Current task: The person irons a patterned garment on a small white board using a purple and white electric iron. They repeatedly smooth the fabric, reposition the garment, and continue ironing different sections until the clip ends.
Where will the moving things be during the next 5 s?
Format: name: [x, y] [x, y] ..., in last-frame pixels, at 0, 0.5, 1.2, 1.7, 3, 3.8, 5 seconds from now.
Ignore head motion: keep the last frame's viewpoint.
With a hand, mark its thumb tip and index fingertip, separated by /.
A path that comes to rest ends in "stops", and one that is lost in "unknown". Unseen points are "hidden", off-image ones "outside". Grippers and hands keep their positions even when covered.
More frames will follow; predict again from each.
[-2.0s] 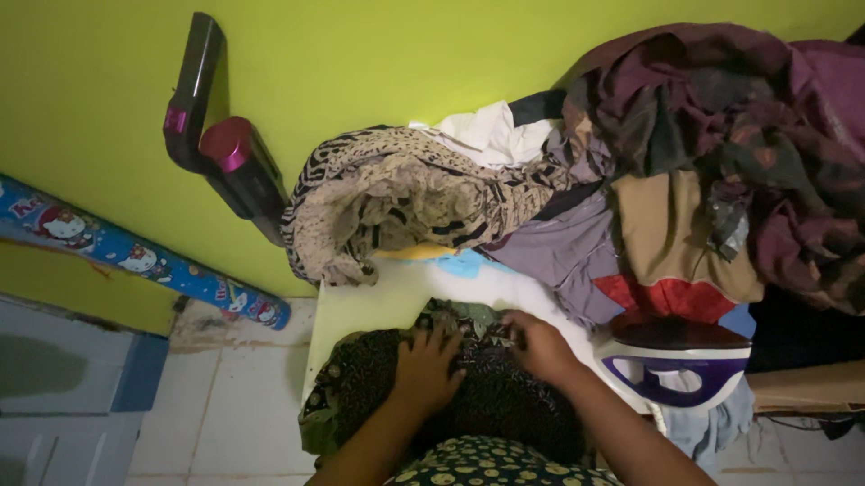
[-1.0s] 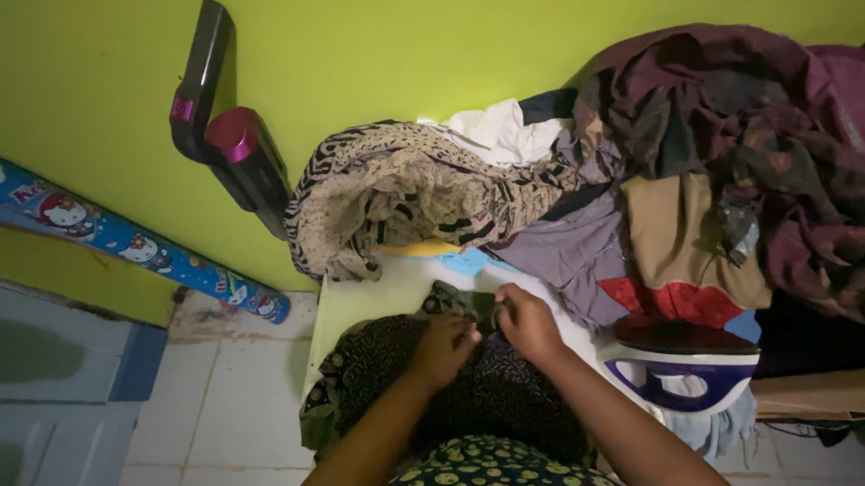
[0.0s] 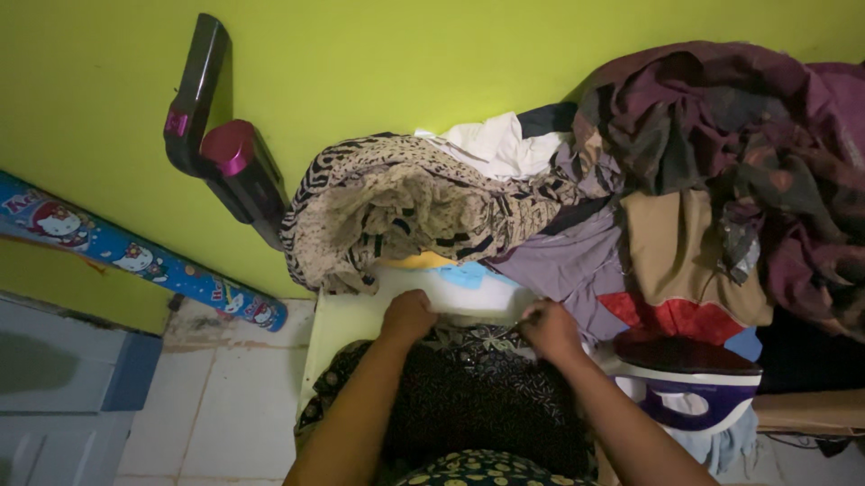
purple and white electric iron: [680, 390] [680, 390] [680, 390] [680, 390] [491, 343] [480, 327] [474, 329]
left hand: [433, 317]/[426, 308] [440, 315]/[437, 304] [458, 359]/[450, 309] [490, 395]/[492, 350] [458, 399]/[423, 339] [450, 408]/[425, 345] [444, 406]/[422, 346]
right hand: [524, 325]/[528, 318] [520, 325]/[517, 317] [492, 324]/[484, 309] [545, 383]/[550, 364] [490, 348]/[518, 326] [463, 324]/[493, 313] [460, 325]/[493, 314]

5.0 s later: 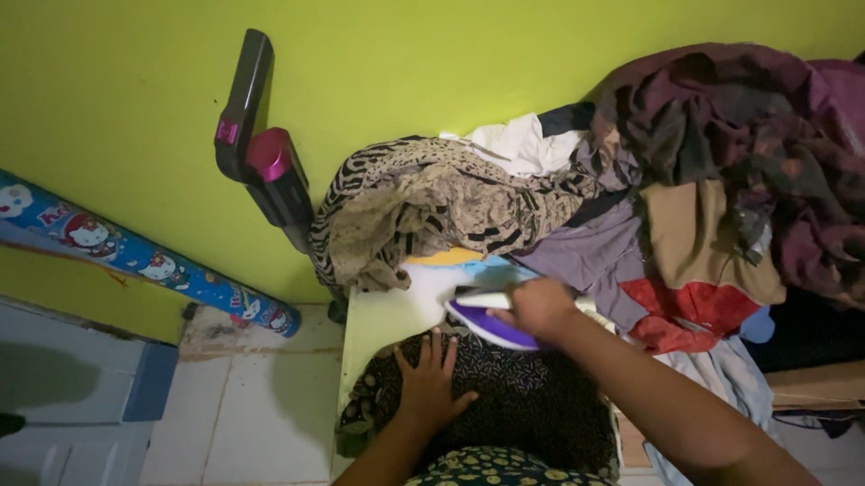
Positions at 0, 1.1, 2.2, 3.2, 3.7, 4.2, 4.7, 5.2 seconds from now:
purple and white electric iron: [504, 319] [509, 315] [496, 326] [513, 339] [515, 337] [488, 314] [491, 311] [514, 314]
right hand: [490, 316]/[521, 305] [489, 310]/[521, 305] [477, 316]/[508, 314] [496, 337]/[527, 326] [498, 334]/[527, 326] [473, 316]/[500, 303] [475, 309]/[508, 303] [498, 314]/[534, 310]

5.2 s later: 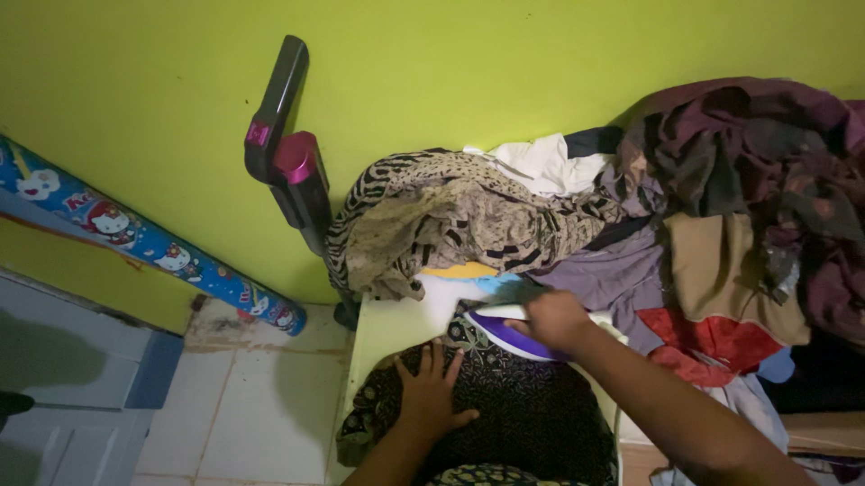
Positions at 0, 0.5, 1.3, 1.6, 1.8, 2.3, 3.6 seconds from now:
purple and white electric iron: [524, 331] [522, 322] [517, 351] [495, 339] [498, 340] [496, 326] [690, 400]
left hand: [476, 419]/[458, 350] [476, 417]/[457, 349] [478, 415]/[455, 349] [475, 416]/[455, 347] [474, 416]/[454, 347] [474, 415]/[454, 348] [478, 399]/[459, 337]
right hand: [509, 330]/[545, 329] [507, 314]/[540, 318] [500, 351]/[532, 345] [479, 338]/[510, 333] [483, 340]/[514, 335] [480, 320]/[509, 313] [767, 412]/[748, 394]

